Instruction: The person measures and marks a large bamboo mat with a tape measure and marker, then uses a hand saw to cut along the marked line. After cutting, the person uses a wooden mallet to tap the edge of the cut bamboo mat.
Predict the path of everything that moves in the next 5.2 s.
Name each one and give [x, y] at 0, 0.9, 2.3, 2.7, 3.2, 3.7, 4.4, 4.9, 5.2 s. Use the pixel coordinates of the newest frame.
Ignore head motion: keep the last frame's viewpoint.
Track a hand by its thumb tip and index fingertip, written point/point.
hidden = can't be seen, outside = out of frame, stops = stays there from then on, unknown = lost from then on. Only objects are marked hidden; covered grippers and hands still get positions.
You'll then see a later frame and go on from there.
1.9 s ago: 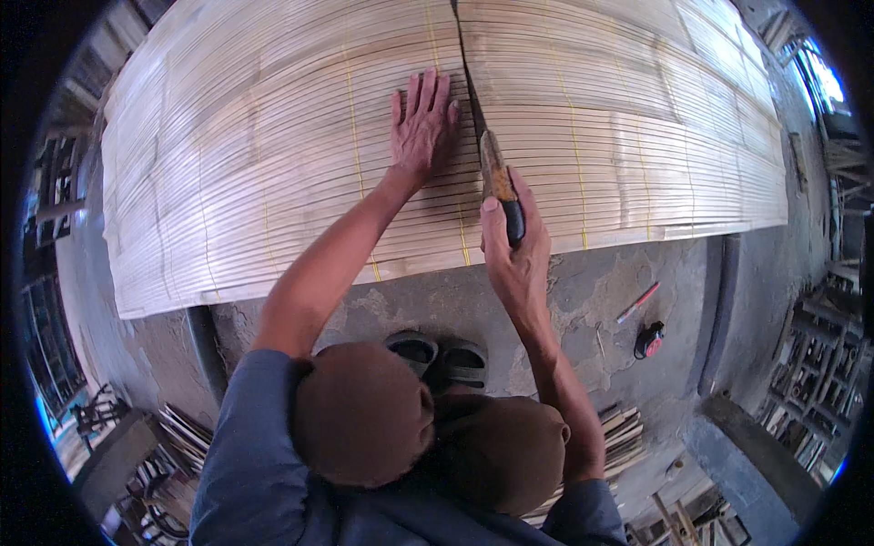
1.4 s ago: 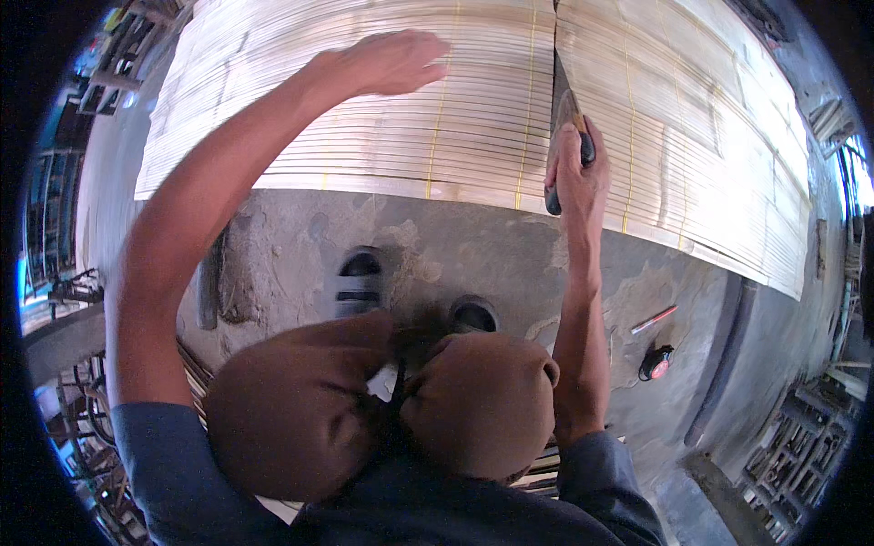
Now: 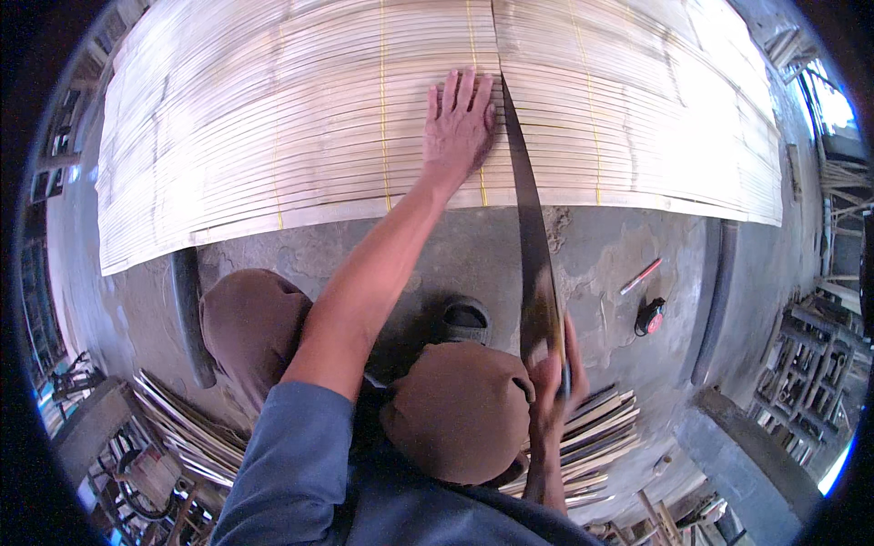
hand saw: [533, 246] [536, 270] [532, 158] [535, 158] [520, 152] [523, 141] [531, 136] [537, 272] [529, 190]
bamboo mat section: [300, 116] [300, 116] [300, 116] [300, 116] [300, 116] [297, 90] [320, 100] stops
left hand: [492, 109]/[489, 76] [494, 109]/[490, 76] [490, 93]/[490, 64] [493, 95]/[490, 66] [485, 94]/[475, 66] [423, 155]/[434, 154] [481, 111]/[459, 108] [486, 112]/[470, 79] [486, 110]/[471, 77]
right hand: [555, 337]/[565, 302] [547, 367]/[561, 332] [539, 222]/[553, 194] [541, 237]/[554, 205] [535, 213]/[549, 184] [540, 198]/[548, 178] [545, 182]/[552, 165] [554, 376]/[567, 337] [544, 273]/[556, 240]

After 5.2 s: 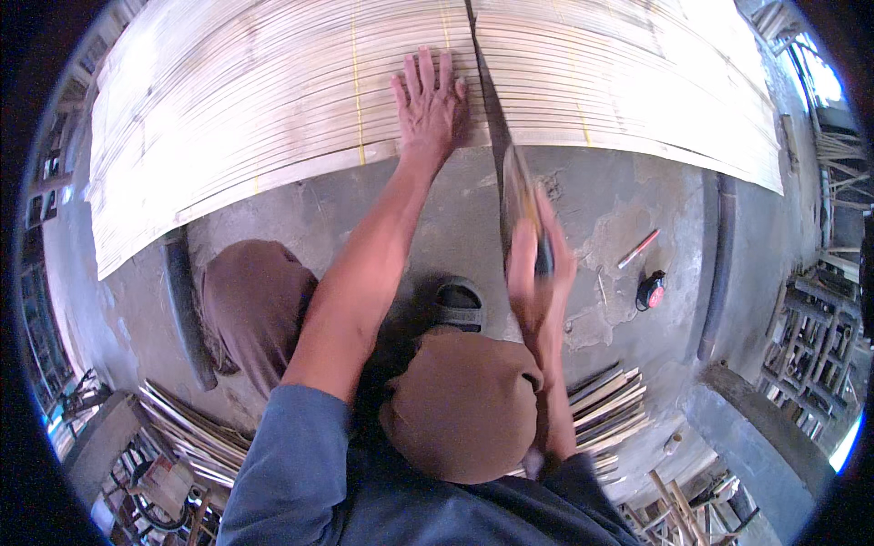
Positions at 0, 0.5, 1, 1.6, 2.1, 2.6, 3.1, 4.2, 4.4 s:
hand saw: [507, 161] [523, 164] [512, 180] [517, 251] [518, 235] [522, 255] [510, 221] [523, 263] [501, 138]
bamboo mat section: [280, 89] [280, 89] [280, 89] [280, 89] [280, 89] [266, 78] [270, 83] [287, 79] [280, 67]
left hand: [460, 86]/[442, 54] [471, 83]/[453, 51] [471, 82]/[455, 50] [462, 76]/[445, 46] [441, 67]/[405, 43] [389, 107]/[392, 105] [390, 112]/[387, 108] [394, 110]/[386, 105] [397, 106]/[392, 100]
right hand: [529, 247]/[540, 212] [536, 249]/[550, 214] [532, 271]/[544, 237] [535, 360]/[552, 322] [538, 351]/[558, 308] [547, 386]/[563, 341] [528, 302]/[542, 264] [536, 369]/[550, 330] [513, 205]/[531, 169]

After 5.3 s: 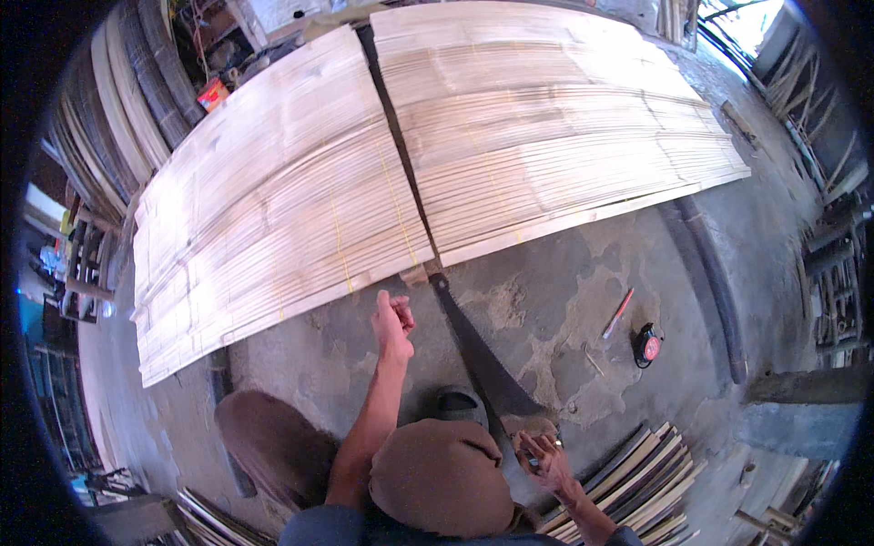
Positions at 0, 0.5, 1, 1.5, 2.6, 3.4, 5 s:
hand saw: [489, 371] [475, 320] [488, 352] stops
bamboo mat section: [280, 205] [278, 185] [264, 190] [268, 195] [268, 195] [268, 195] [254, 196]
left hand: [383, 283]/[402, 294] [402, 162]/[399, 150] [373, 257]/[373, 235] [473, 259]/[494, 224] [492, 244]/[504, 202] [365, 400]/[365, 385] [213, 250]/[229, 257]
right hand: [522, 455]/[523, 429] [465, 335]/[465, 320] [488, 292]/[487, 288] [504, 359]/[502, 356] [564, 407]/[568, 391] [458, 419]/[465, 402] [421, 378]/[454, 332]

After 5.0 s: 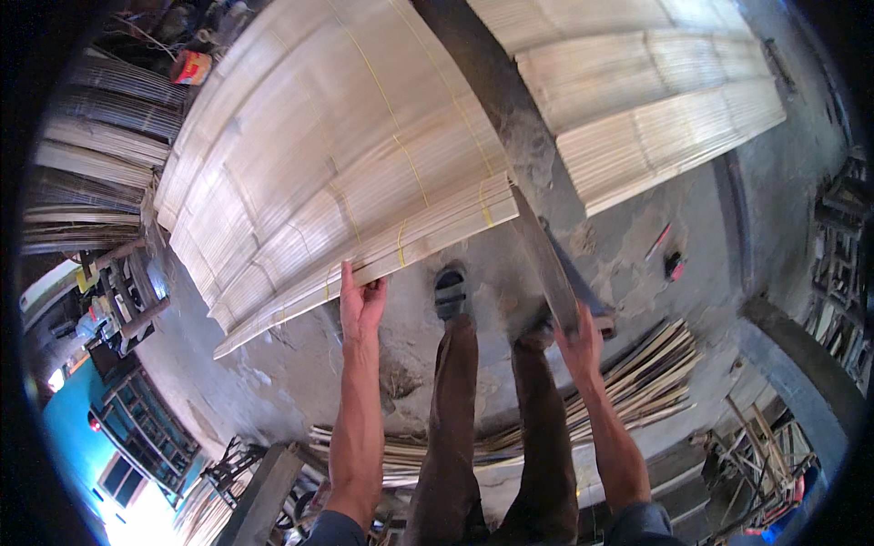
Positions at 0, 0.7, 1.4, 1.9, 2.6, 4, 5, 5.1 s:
wooden plank: [544, 257] [667, 445] [761, 533] hidden hidden hidden hidden hidden
bamboo mat section: [321, 164] [295, 124] stops
left hand: [343, 261]/[356, 256] [373, 381]/[377, 391] [545, 282]/[537, 284] [710, 163]/[701, 159] [771, 105]/[764, 105] [832, 119]/[831, 125] [834, 125]/[832, 128] unknown
right hand: [558, 328]/[577, 300] [619, 500]/[646, 477] [729, 527]/[730, 522] [787, 478]/[774, 491] unknown

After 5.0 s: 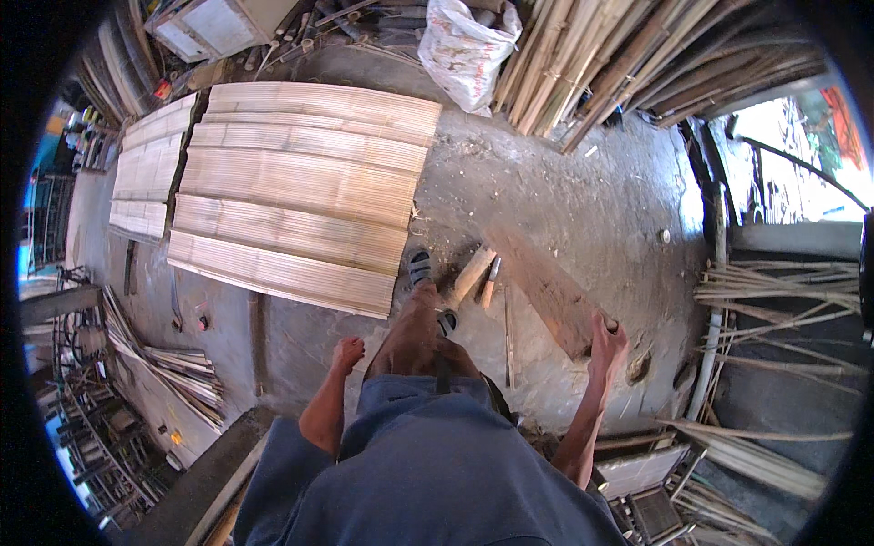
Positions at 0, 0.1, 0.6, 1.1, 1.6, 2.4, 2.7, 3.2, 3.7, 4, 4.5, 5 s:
wooden plank: [549, 293] [542, 265] [467, 159] [435, 196] [431, 207] [453, 194] [445, 197] [447, 193] [431, 195] [429, 173] [425, 180] [414, 194]
bamboo mat section: [300, 191] [300, 191] [300, 191] [300, 191] [300, 191] [300, 191] [300, 191] [336, 220] [333, 211] [331, 198] [315, 192] [317, 193]
left hand: [363, 339]/[366, 343] [367, 326]/[371, 329] [412, 238]/[425, 247] [418, 237]/[427, 231] [411, 270]/[405, 261] [424, 265]/[418, 264] [408, 257]/[395, 249] [392, 243]/[392, 231] [367, 233]/[369, 222] [369, 248]/[370, 238] [366, 269]/[366, 262] [353, 281]/[354, 273]
right hand: [600, 315]/[606, 321] [597, 286]/[603, 295] [473, 192]/[491, 185] [415, 253]/[417, 233] [452, 222]/[450, 233] [455, 199]/[459, 207] [446, 201]/[457, 206] [445, 205]/[456, 207] [433, 204]/[435, 205] [415, 217]/[421, 221] [442, 171]/[448, 170] [438, 152]/[447, 143]

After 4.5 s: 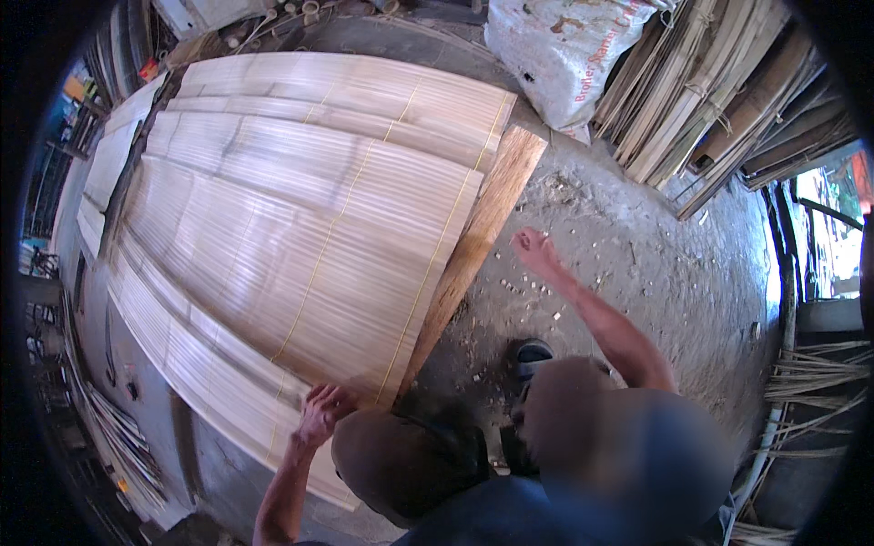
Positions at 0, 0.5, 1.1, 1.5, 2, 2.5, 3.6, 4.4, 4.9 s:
wooden plank: [475, 246] [454, 266] [459, 241] [460, 248] stops
bamboo mat section: [287, 239] [294, 238] [289, 234] [277, 244] [277, 244] [278, 257] [287, 243] [271, 264] [268, 269]
left hand: [350, 413]/[350, 402] [325, 428]/[326, 415] [318, 439]/[319, 422] [344, 416]/[335, 396] [280, 342]/[242, 364] [245, 349]/[253, 350] [345, 331]/[294, 336] [351, 299]/[297, 296] [296, 347]/[289, 350]
right hand: [510, 233]/[517, 232] [504, 196]/[520, 182] [499, 189]/[514, 173] [482, 147]/[497, 134] [435, 186]/[442, 159] [394, 203]/[387, 183] [434, 243]/[436, 225] [499, 159]/[500, 168] [478, 147]/[474, 159]

